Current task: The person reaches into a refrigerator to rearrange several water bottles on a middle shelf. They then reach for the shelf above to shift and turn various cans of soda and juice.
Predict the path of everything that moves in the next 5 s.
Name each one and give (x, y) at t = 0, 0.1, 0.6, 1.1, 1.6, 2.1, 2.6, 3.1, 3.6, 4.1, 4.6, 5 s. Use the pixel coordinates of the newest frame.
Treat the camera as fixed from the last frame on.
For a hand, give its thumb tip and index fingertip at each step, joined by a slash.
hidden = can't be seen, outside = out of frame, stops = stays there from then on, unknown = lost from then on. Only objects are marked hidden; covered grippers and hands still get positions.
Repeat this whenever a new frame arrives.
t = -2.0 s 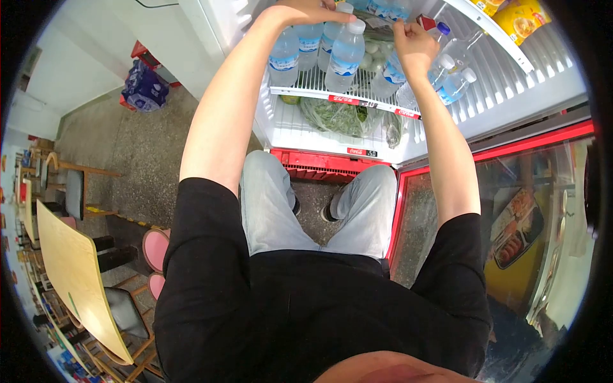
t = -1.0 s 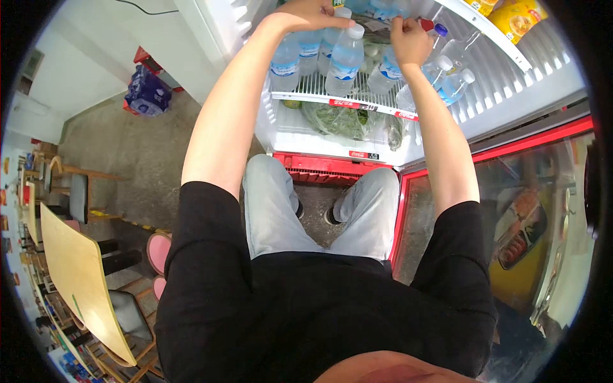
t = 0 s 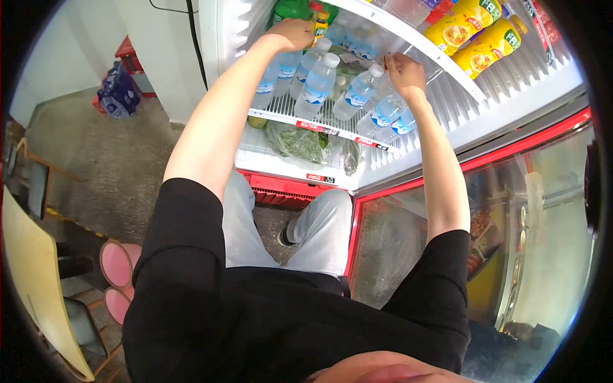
water bottle with blue label: (317, 87) (317, 87) (317, 87) (317, 87) (317, 87) (317, 87) (317, 87) (317, 87) (320, 88) (323, 88) (334, 88) (336, 88)
left hand: (312, 35)/(308, 36) (309, 36)/(305, 36) (309, 47)/(303, 39) (309, 48)/(298, 40) (306, 49)/(295, 43) (306, 51)/(296, 47) (311, 48)/(299, 41) (321, 48)/(322, 33) (323, 50)/(325, 38) stops
right hand: (387, 56)/(392, 61) (380, 54)/(384, 58) (347, 31)/(351, 38) (338, 43)/(344, 57) (340, 47)/(340, 53) (337, 43)/(341, 53) (331, 48)/(347, 61) (327, 57)/(342, 64) (332, 62)/(343, 64) (338, 65)/(343, 65) (344, 63)/(349, 61) (345, 61)/(352, 61)

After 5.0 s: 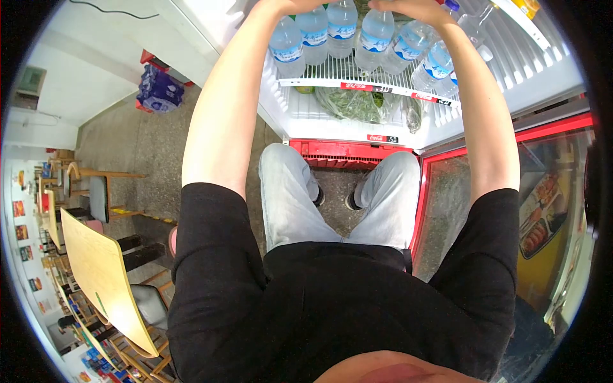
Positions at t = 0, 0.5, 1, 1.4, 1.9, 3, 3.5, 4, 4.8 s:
water bottle with blue label: (374, 39) (372, 36) (372, 36) (372, 36) (372, 36) (370, 35) (384, 38) (388, 40) (389, 41)
right hand: (373, 7)/(384, 5) outside outside outside (392, 4)/(408, 6) outside (378, 8)/outside outside/(396, 6) (400, 3)/(406, 10)

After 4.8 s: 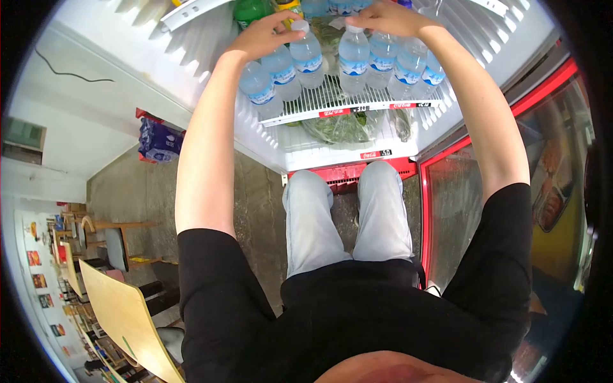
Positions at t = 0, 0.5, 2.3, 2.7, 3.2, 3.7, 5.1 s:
left hand: (304, 36)/(298, 22) (301, 38)/(297, 23) (296, 42)/(270, 44) (297, 49)/(274, 43) (289, 47)/(274, 46) (290, 45)/(281, 47) unknown
right hand: (349, 21)/(360, 25) (347, 20)/(367, 29) stops

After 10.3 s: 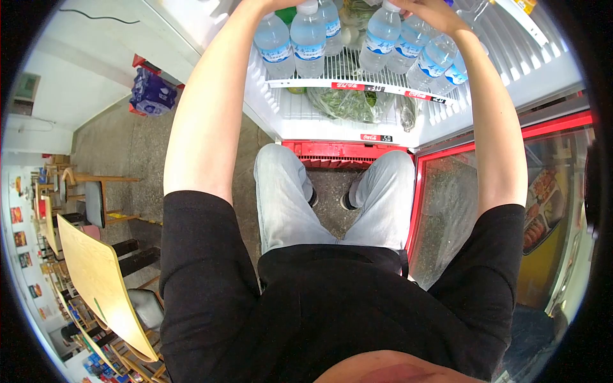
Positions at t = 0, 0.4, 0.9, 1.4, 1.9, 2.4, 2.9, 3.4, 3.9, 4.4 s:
left hand: outside outside outside outside outside outside/(302, 1) outside outside (338, 4)/outside (346, 13)/(348, 5)

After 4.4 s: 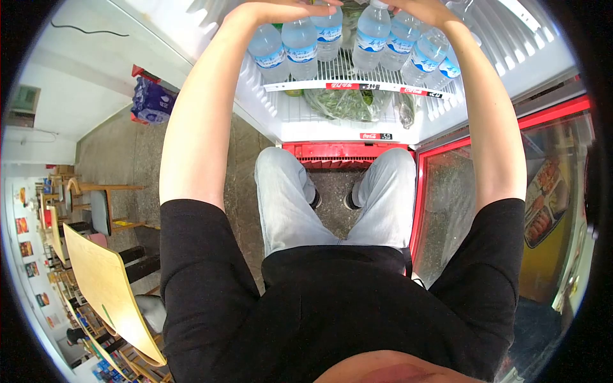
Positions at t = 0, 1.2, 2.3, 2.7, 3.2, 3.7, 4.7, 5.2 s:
left hand: (333, 13)/(335, 5) (332, 19)/(341, 7) (325, 8)/outside (330, 7)/outside (331, 4)/outside outside outside outside/(309, 5)

